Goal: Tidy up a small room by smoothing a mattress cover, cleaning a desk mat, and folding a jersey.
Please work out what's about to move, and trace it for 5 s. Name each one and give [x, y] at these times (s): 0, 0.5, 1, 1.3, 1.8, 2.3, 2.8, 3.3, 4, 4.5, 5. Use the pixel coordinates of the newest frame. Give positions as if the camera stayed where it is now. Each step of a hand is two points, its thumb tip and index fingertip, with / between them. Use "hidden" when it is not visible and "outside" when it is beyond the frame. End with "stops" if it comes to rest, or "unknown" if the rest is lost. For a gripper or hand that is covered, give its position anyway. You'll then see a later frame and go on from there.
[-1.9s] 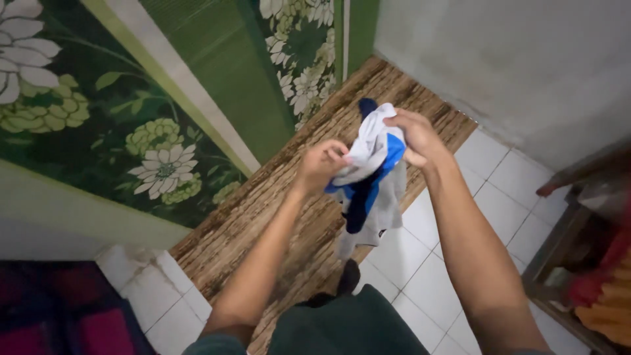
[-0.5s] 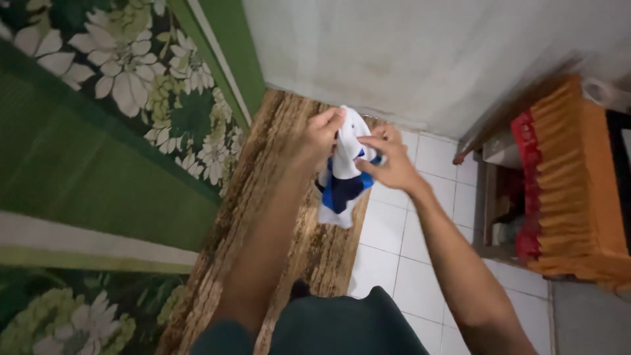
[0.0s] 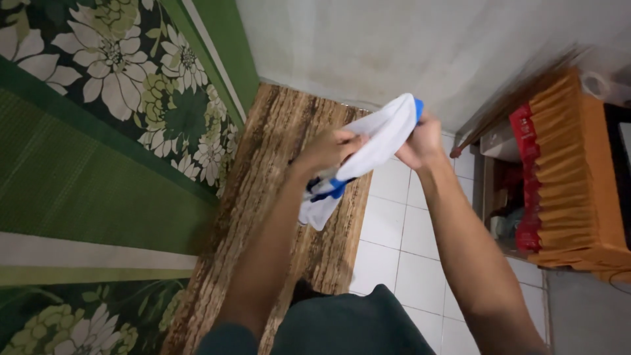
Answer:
white and blue jersey: [360, 158] [385, 167] [374, 150] [406, 127] [448, 129] [419, 205] [390, 246] [385, 266] [342, 342] [330, 331] [325, 328]
left hand: [366, 144]/[362, 152] [326, 172]/[324, 167] [387, 131]/[394, 113] [380, 82]/[386, 71] [434, 85]/[434, 89] [436, 142]/[444, 150] [425, 202]/[429, 208] [444, 269]/[446, 277] [339, 328]/[352, 327] [309, 272]/[310, 265] [300, 266]/[299, 262]
right hand: [410, 105]/[392, 104] [486, 66]/[465, 80] [424, 135]/[415, 124] [486, 105]/[482, 95] [500, 147]/[489, 159] [440, 254]/[439, 266] [374, 293]/[373, 300] [349, 292]/[354, 296] outside outside outside

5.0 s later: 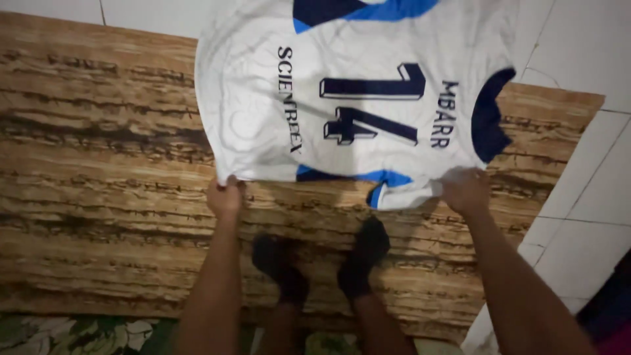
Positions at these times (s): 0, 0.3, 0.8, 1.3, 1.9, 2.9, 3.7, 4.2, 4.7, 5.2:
white and blue jersey: [355, 104] [354, 110] [353, 124] [355, 108] [357, 90] [356, 94] [353, 125] [356, 134] [351, 157] [352, 163]
left hand: [235, 179]/[231, 181] [247, 177]/[243, 173] [220, 203]/[222, 208] [203, 169]/[204, 172] [253, 147]/[236, 131] [239, 143]/[223, 129] [214, 130]/[205, 117] [246, 66]/[240, 57] [242, 156]/[247, 153] [237, 162]/[242, 156]
right hand: [447, 186]/[454, 173] [436, 186]/[435, 190] [461, 212]/[460, 219] [505, 174]/[494, 180] [459, 131]/[478, 137] [467, 118]/[466, 118] [471, 141]/[499, 119] [486, 84]/[488, 68] [465, 181]/[465, 160] [456, 191]/[456, 170]

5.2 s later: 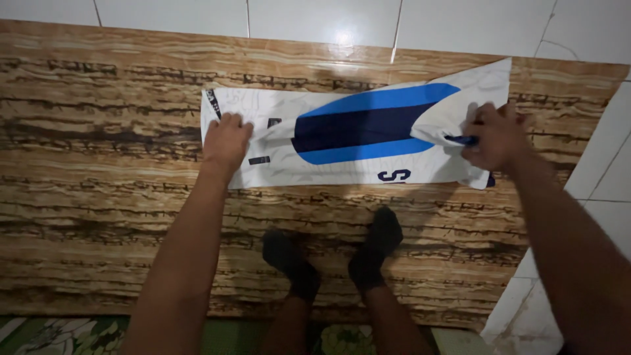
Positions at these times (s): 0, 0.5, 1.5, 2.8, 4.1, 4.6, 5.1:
white and blue jersey: [360, 133] [356, 129] [369, 122] [369, 127] [326, 122] [377, 130] [447, 129]
left hand: [243, 139]/[247, 132] [253, 139]/[257, 136] [424, 123]/[437, 110] [262, 91]/[251, 84] [239, 122]/[217, 116] [302, 126]/[290, 116] [501, 171]/[503, 128]
right hand: [468, 156]/[467, 134] [486, 78]/[503, 61] [459, 119]/[469, 119] [497, 101]/[501, 100] [271, 124]/[265, 101] [385, 130]/[377, 117] [496, 128]/[483, 127]

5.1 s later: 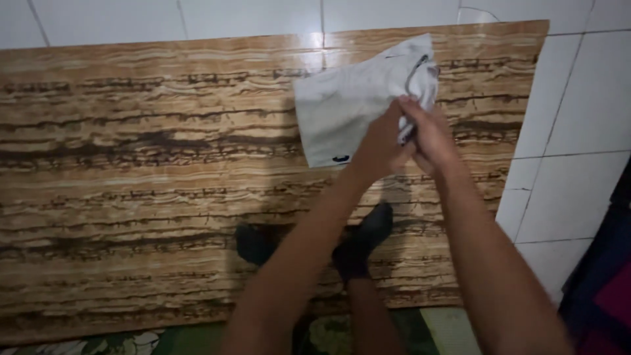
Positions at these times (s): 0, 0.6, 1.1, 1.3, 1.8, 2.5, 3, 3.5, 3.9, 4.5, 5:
white and blue jersey: [363, 106] [379, 96] [383, 111] [381, 110] [381, 110] [396, 109] [387, 129] hidden hidden hidden hidden
left hand: [412, 137]/[406, 96] [348, 111]/[354, 94] [320, 135]/[309, 117] [338, 121]/[332, 98] [365, 129]/[353, 91] [343, 117]/[324, 111] [402, 205]/[447, 174] unknown
right hand: [404, 99]/[397, 101] [410, 104]/[418, 84] [430, 127]/[443, 126] [395, 111]/[405, 93] [386, 110]/[420, 83] [440, 142]/[461, 126] [465, 108]/[407, 90] unknown

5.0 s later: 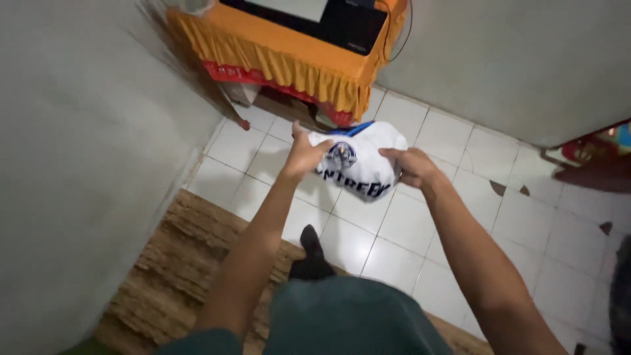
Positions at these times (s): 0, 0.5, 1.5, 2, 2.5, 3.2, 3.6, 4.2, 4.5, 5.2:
white and blue jersey: [357, 161] [347, 54] [343, 39] [345, 38] [349, 41] stops
left hand: [330, 143]/[300, 120] [327, 23]/[331, 16] [324, 18]/[325, 24] [329, 5]/outside outside [341, 25]/[345, 9] [349, 12]/outside [349, 9]/outside [343, 16]/outside outside
right hand: [383, 152]/[384, 156] [371, 40]/[374, 47] [360, 31]/[363, 27] [365, 29]/[373, 33] [374, 35]/[376, 39] [345, 18]/[362, 8] [356, 15]/[370, 3] [358, 10]/outside [360, 9]/outside outside

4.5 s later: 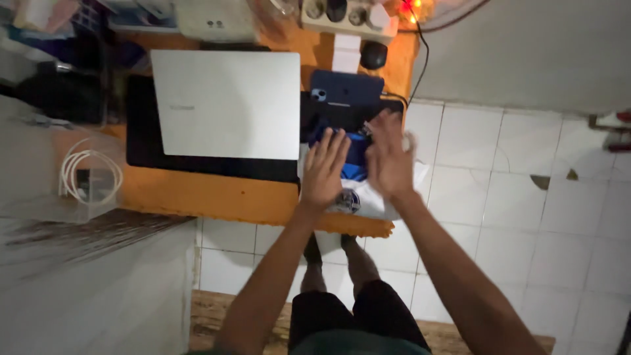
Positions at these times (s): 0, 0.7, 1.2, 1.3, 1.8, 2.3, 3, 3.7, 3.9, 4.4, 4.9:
small glass spray bottle: hidden hidden hidden hidden hidden hidden hidden hidden [57, 84] [124, 162] [347, 256]
small silver bottle cap: hidden hidden hidden hidden hidden hidden hidden hidden hidden [120, 139] [291, 171]
left hand: [345, 167]/[348, 139] [224, 204]/[195, 178] [16, 182]/outside [2, 165]/outside [25, 72]/[6, 52] [60, 59]/[32, 31] [67, 61]/[42, 36] [89, 82]/[84, 71] [62, 83]/[53, 69] [123, 142]/[122, 137] [301, 174]/[291, 175]
right hand: [370, 151]/[376, 124] [265, 177]/[255, 153] [100, 150]/[95, 129] [82, 153]/[75, 130] [65, 125]/[69, 107] [89, 122]/[98, 111] [89, 131]/[96, 121] [101, 149]/[111, 136] [95, 151]/[104, 136] [102, 168]/[111, 138] [371, 250]/[368, 229]

